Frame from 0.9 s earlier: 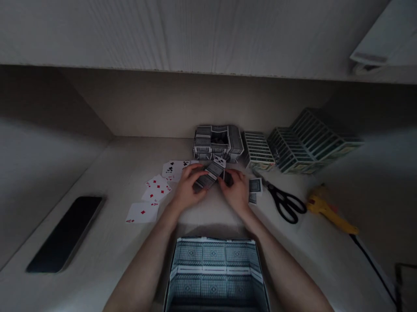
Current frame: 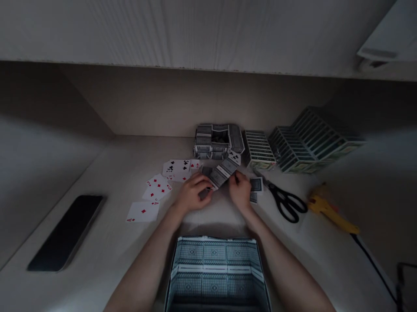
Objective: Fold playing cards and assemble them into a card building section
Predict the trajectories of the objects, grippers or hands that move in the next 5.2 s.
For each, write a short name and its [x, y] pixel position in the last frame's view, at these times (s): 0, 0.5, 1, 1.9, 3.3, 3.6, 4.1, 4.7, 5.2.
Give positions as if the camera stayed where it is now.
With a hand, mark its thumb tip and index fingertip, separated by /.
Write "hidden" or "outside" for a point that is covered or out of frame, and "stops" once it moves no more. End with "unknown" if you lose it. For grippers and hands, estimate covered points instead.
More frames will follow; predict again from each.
left hand: [210, 192]/[213, 189] [202, 182]/[206, 181] [199, 179]/[202, 165] [205, 178]/[205, 167] [197, 171]/[198, 171] [198, 171]/[192, 166] [202, 181]/[199, 163] [204, 188]/[206, 172] [203, 183]/[201, 167]
right hand: [233, 176]/[229, 173] [233, 178]/[235, 164] [235, 174]/[234, 172] unknown

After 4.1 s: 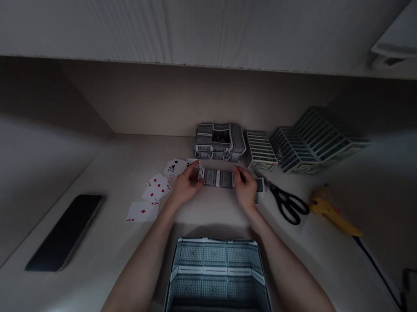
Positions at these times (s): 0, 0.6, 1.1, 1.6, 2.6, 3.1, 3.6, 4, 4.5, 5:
folded playing-card strip: [217, 178] [219, 180] [217, 174] [217, 170] [220, 175] [221, 175] [220, 175] [220, 173] [218, 168] [218, 167]
left hand: [202, 180]/[200, 163] [204, 188]/[206, 172] [203, 183]/[201, 166] [200, 180]/[203, 167] [210, 188]/[204, 164] [210, 189]/[214, 180] [208, 185]/[213, 181] [207, 184]/[212, 178] [202, 177]/[198, 162] [206, 182]/[208, 178]

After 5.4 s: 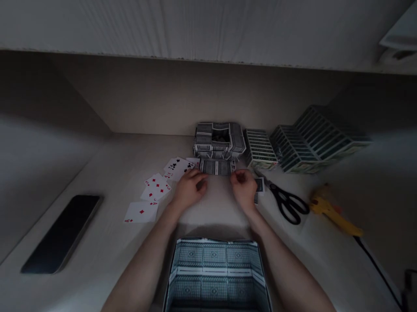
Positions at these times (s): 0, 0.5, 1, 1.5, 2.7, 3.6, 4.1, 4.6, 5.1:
open tray made of playing cards: [216, 278] [216, 278] [211, 247] [214, 224] [214, 225] [211, 232] [210, 235] [222, 257] [222, 257]
pair of red diamond playing cards: [156, 187] [156, 187] [156, 187] [156, 187] [156, 187] [158, 184] [165, 190] [188, 190] [210, 192]
left hand: [205, 183]/[209, 177] [217, 238]/[234, 219] [207, 219]/[211, 213] [203, 200]/[203, 195] [194, 192]/[199, 193] [166, 192]/[157, 175] [171, 198]/[162, 179] [184, 185]/[183, 182] [207, 188]/[205, 185]
right hand: [235, 174]/[235, 174] [235, 173]/[236, 176] [224, 178]/[227, 180] [230, 179]/[222, 183] [236, 192]/[228, 193] [230, 201]/[224, 202] [229, 203]/[222, 204] [232, 196]/[223, 204] [229, 186]/[227, 191]

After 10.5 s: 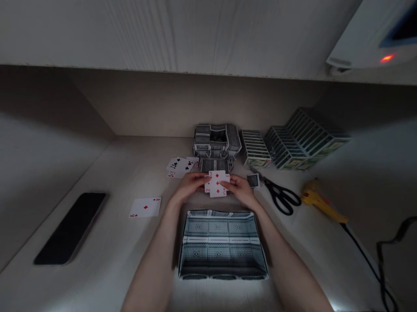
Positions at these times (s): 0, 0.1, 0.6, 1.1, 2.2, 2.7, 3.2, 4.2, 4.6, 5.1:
left hand: [211, 179]/[212, 177] [209, 179]/[211, 177] [210, 183]/[212, 180] [217, 183]/[214, 181] [217, 180]/[211, 185] [213, 177]/[213, 180] [215, 179]/[211, 182] [216, 176]/[214, 185] [217, 178]/[215, 187] [218, 179]/[213, 190]

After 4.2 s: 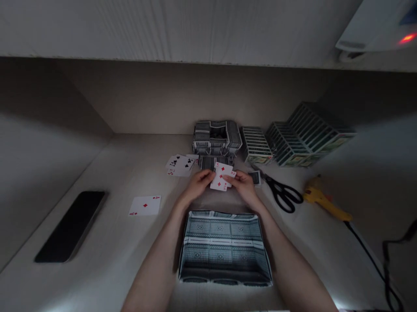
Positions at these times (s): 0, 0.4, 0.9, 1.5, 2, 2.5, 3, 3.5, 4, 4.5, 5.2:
left hand: [216, 174]/[214, 183] [217, 176]/[215, 185] [218, 177]/[213, 188] [221, 185]/[220, 192] [218, 180]/[216, 187] [216, 178]/[215, 184] [217, 178]/[215, 186] [217, 179]/[212, 188] [218, 180]/[212, 189] [216, 177]/[213, 185] [218, 182]/[208, 190]

